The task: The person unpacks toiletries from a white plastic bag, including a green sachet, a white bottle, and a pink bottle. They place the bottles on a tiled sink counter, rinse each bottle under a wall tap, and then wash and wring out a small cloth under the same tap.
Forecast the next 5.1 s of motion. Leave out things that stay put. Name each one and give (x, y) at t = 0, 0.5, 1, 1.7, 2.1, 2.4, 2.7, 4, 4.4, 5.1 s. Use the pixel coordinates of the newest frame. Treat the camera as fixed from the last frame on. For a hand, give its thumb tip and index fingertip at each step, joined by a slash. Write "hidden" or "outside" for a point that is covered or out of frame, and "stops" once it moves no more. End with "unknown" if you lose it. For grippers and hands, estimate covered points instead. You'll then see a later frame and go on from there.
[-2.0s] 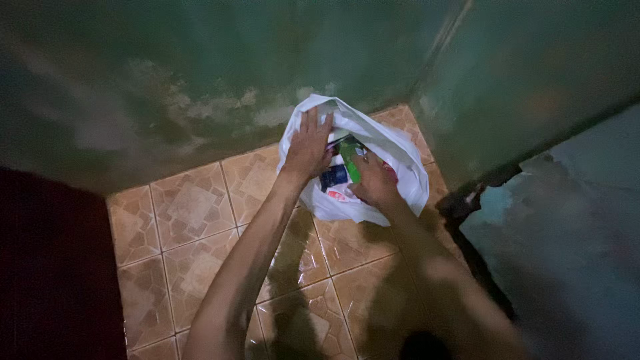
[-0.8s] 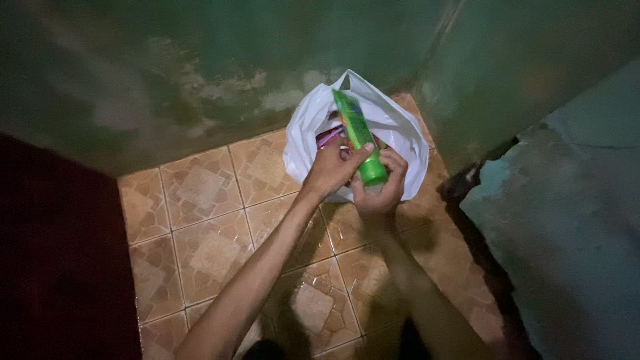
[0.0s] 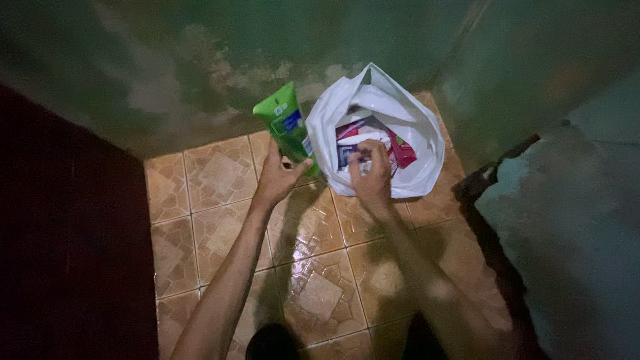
green squeeze tube: (287, 128) (284, 174) (291, 174) (291, 172) (291, 172) (291, 172) (291, 172) (260, 196) (261, 192) (298, 178)
dark blue squeeze tube: (346, 156) (346, 156) (350, 165) (359, 163) (356, 168) (364, 165) (356, 150) (233, 206) (235, 203) (273, 187)
left hand: (311, 163)/(287, 129) (295, 193)/(291, 173) (305, 192)/(297, 171) (291, 197)/(280, 190) (323, 213)/(318, 205) (358, 181)/(360, 165) (341, 166)/(332, 157) (249, 212)/(239, 200) (249, 209)/(238, 197) (235, 179)/(223, 171)
right hand: (353, 156)/(361, 147) (364, 166)/(364, 156) (358, 176)/(358, 155) (358, 179)/(362, 152) (350, 186)/(359, 167) (355, 176)/(368, 172) (370, 153)/(366, 163) (269, 194)/(273, 180) (273, 190)/(273, 177) (318, 172)/(322, 154)

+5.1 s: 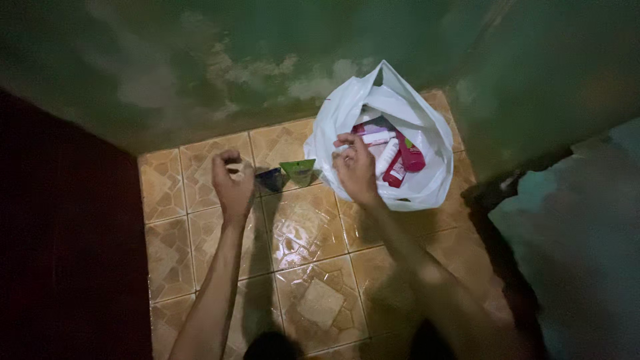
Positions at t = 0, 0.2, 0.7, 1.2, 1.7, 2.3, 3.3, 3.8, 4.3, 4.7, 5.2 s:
white Zinc shampoo bottle: hidden hidden hidden hidden hidden (409, 132) (394, 139) (394, 138) (365, 121) (341, 125) (357, 139)
pink shampoo bottle: (410, 153) (410, 153) (410, 153) (410, 153) (410, 153) (410, 153) (410, 153) (438, 137) (401, 135) (375, 144) (374, 147)
left hand: (249, 164)/(238, 156) (321, 143)/(315, 134) (372, 153)/(362, 132) (374, 149)/(375, 139) (380, 124)/(389, 105) (411, 151)/(399, 133) (396, 157)/(389, 146) (395, 156)/(390, 144) (369, 141)/(361, 128) (346, 143)/(339, 131) (357, 156)/(347, 137)
right hand: (336, 157)/(340, 138) (371, 139)/(370, 127) (381, 136)/(377, 122) (377, 127)/(380, 114) (389, 139)/(386, 127) (409, 164)/(409, 155) (429, 159)/(432, 148) (439, 157)/(451, 138) (411, 156)/(427, 141) (385, 178)/(397, 158) (369, 158)/(383, 147)

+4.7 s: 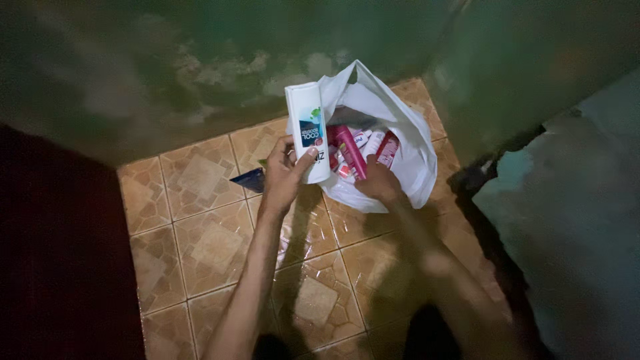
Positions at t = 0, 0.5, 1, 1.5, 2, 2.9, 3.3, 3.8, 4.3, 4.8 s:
white Zinc shampoo bottle: (308, 133) (326, 146) (311, 151) (311, 148) (223, 106) hidden hidden hidden hidden hidden
left hand: (314, 151)/(307, 139) (327, 162)/(317, 145) (325, 163)/(297, 141) (336, 165)/(300, 139) (278, 122)/(182, 65) unknown
right hand: (359, 184)/(370, 164) (343, 165)/(357, 153) (344, 171)/(356, 155) (347, 174)/(352, 151) (513, 140)/(546, 45) unknown

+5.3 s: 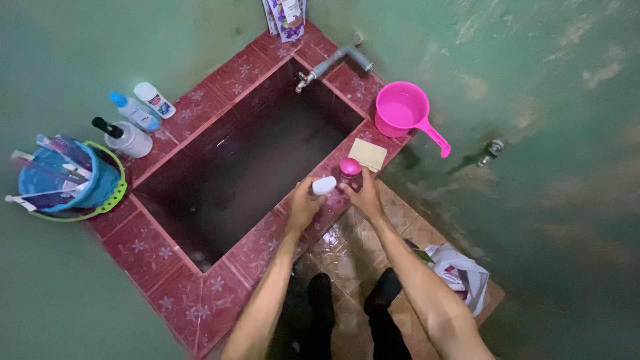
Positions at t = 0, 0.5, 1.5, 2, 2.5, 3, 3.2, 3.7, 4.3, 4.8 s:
white Zinc shampoo bottle: (322, 188) (309, 194) (343, 209) (442, 204) (476, 183) (482, 179) (481, 178) (472, 168) (475, 170) (488, 178)
pink shampoo bottle: (349, 174) (339, 178) (339, 165) stops
small tap lever with red dot: (491, 153) (491, 153) (491, 153) (491, 153) (503, 146) (508, 148) (517, 149) stops
left hand: (328, 196)/(322, 180) (317, 200)/(307, 190) (348, 218)/(343, 200) (448, 202)/(442, 183) (480, 180)/(466, 156) (486, 173)/(473, 149) (482, 168)/(470, 150) (473, 164)/(456, 150) (472, 161)/(459, 150) (497, 165)/(489, 153)
right hand: (340, 185)/(356, 160) (331, 190)/(342, 175) (366, 220)/(368, 202) (484, 198)/(487, 190) (519, 151)/(519, 142) (515, 158)/(512, 147) (511, 167)/(517, 153) (479, 190)/(487, 173) (478, 186)/(490, 166) (476, 195)/(481, 184)

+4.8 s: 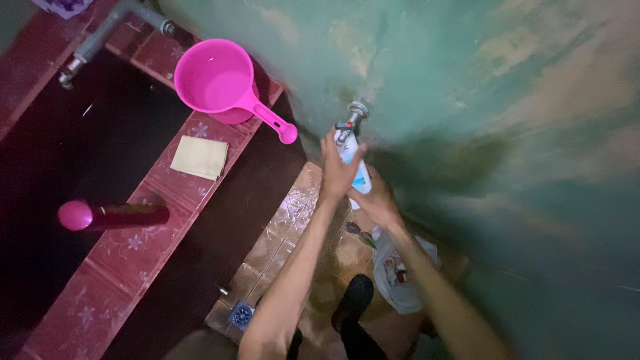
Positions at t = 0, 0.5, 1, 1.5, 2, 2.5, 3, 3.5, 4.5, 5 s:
white Zinc shampoo bottle: (353, 165) (341, 172) (335, 162) (331, 161) (346, 161) (358, 174) (357, 170) (347, 175) (325, 169) (344, 179)
left hand: (355, 146)/(338, 132) (336, 140)/(324, 140) (326, 137)/(322, 136) (323, 140)/(317, 134) (334, 136)/(330, 131) (348, 142)/(343, 139) (355, 148)/(349, 135) (342, 147)/(338, 146) (309, 155)/(309, 163) (338, 159)/(329, 157)
right hand: (345, 190)/(355, 171) (343, 194)/(352, 169) (349, 194)/(359, 158) (335, 184)/(348, 152) (353, 188)/(361, 173) (357, 190)/(373, 177) (359, 197)/(376, 169) (357, 198)/(369, 169) (337, 196)/(357, 149) (350, 198)/(362, 183)

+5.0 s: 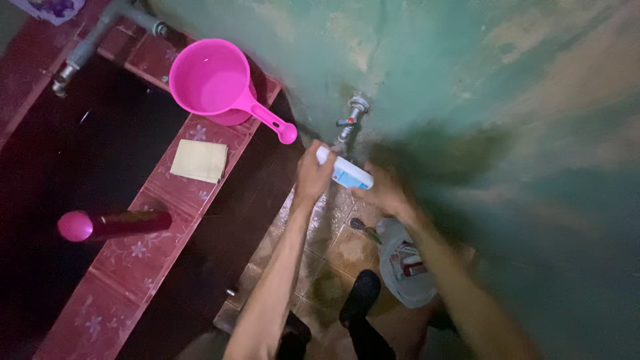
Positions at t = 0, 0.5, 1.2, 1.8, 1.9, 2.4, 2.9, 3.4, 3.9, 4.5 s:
white Zinc shampoo bottle: (345, 170) (351, 164) (349, 175) (346, 167) (350, 174) (340, 157) (336, 152) (348, 164) (352, 165) (319, 162)
left hand: (337, 149)/(329, 148) (345, 139)/(343, 130) (354, 161)/(357, 149) (352, 153)/(351, 148) (349, 154)/(348, 146) (333, 153)/(334, 136) (329, 158)/(332, 139) (358, 149)/(345, 141) (336, 139)/(334, 149) (302, 155)/(307, 167)
right hand: (352, 189)/(364, 173) (353, 192)/(364, 154) (348, 198)/(357, 163) (336, 180)/(337, 166) (335, 175)/(338, 166) (339, 139)/(351, 112) (328, 161)/(338, 129) (356, 185)/(356, 166) (380, 164)/(376, 165) (317, 159)/(323, 150)

